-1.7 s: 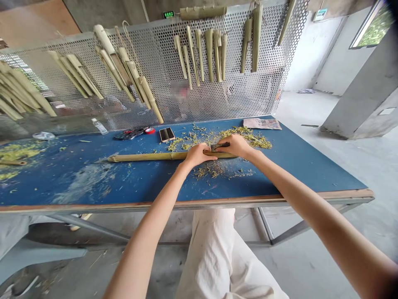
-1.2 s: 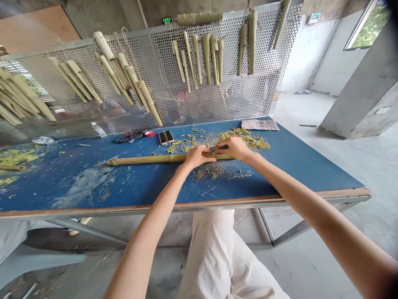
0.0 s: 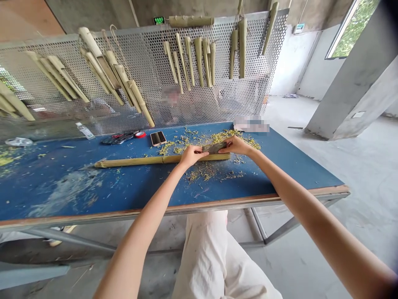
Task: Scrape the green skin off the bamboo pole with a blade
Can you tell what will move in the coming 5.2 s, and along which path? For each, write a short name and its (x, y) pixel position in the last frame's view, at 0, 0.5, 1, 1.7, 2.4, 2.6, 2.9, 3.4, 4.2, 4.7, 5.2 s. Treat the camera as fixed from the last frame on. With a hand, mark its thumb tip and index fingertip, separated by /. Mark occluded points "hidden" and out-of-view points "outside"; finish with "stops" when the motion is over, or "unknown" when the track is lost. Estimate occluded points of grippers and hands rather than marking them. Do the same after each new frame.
flat dark rectangular block: (215, 148) (217, 147) (215, 149) (220, 148) (215, 149) (221, 149) (221, 141) (218, 149) stops
scraper blade with green tape: hidden hidden (206, 154) hidden hidden (211, 154) (216, 150) (207, 154) stops
left hand: (210, 153)/(198, 158) (212, 158)/(207, 155) stops

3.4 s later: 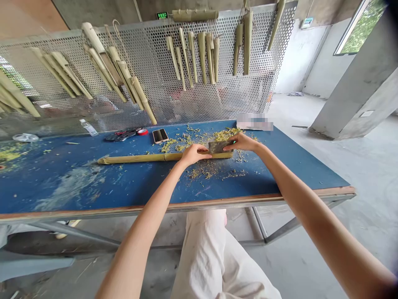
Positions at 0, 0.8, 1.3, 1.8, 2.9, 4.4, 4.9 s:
flat dark rectangular block: (220, 147) (221, 146) (221, 147) (220, 146) (220, 148) (214, 149) (212, 147)
right hand: (221, 151)/(230, 150) (222, 150)/(233, 148) (223, 151)/(232, 148) (222, 151)/(231, 149) (221, 152)/(228, 150) (216, 154)/(221, 152) (212, 152)/(219, 152)

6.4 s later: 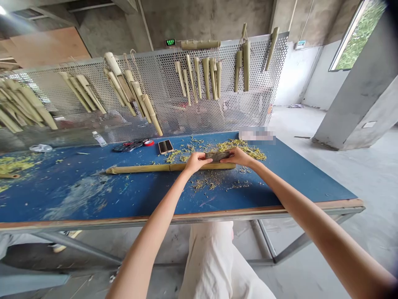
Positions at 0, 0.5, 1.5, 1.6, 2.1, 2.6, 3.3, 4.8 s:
flat dark rectangular block: (218, 156) (221, 156) (228, 156) (229, 156) (227, 157) (223, 159) hidden (231, 157)
left hand: (215, 159)/(205, 163) (218, 163)/(212, 164) (219, 166)/(212, 164) (219, 166)/(213, 164) (219, 167)/(212, 164) (219, 167)/(213, 163) (218, 168)/(212, 165) (221, 166)/(214, 164)

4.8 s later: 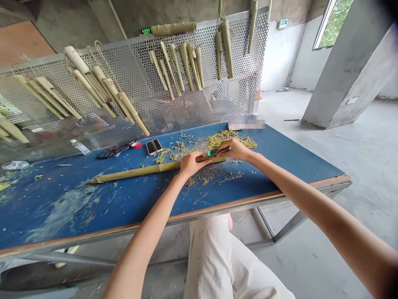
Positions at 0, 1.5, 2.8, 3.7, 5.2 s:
flat dark rectangular block: (221, 150) (218, 151) (223, 151) (224, 151) (210, 155)
right hand: (217, 155)/(219, 154) (214, 157)/(218, 156) (221, 155)/(226, 155) (222, 156)/(228, 155) (212, 157)/(214, 157)

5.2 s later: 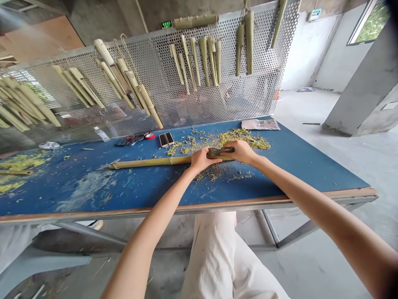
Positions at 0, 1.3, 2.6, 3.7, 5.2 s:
flat dark rectangular block: (220, 152) (233, 136) (233, 137) (232, 137) (237, 137)
scraper blade with green tape: (221, 157) (223, 150) stops
right hand: (222, 153)/(224, 153) (231, 141)/(234, 139) (229, 141)/(236, 146) (230, 148)/(239, 153) (234, 148)/(241, 155)

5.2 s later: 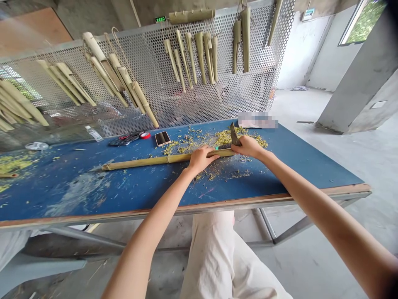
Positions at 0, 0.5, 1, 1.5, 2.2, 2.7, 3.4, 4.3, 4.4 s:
flat dark rectangular block: (234, 135) (231, 135) (227, 136) (230, 135) (230, 131) (234, 127) (226, 145) (220, 146) (219, 148)
left hand: (219, 155)/(216, 150) (220, 156)/(216, 150) (220, 155)/(217, 151) (220, 155)/(217, 151) (220, 155)/(217, 151) (217, 156)/(211, 151) (218, 155)/(216, 146) (213, 150)/(208, 153) (212, 151)/(207, 153)
right hand: (232, 146)/(239, 154) (228, 146)/(235, 155) (226, 147)/(233, 154) (227, 147)/(234, 153) (227, 140)/(234, 152) (233, 133)/(233, 131) (231, 147)/(226, 145) (226, 149)/(235, 150) (225, 150)/(234, 150)

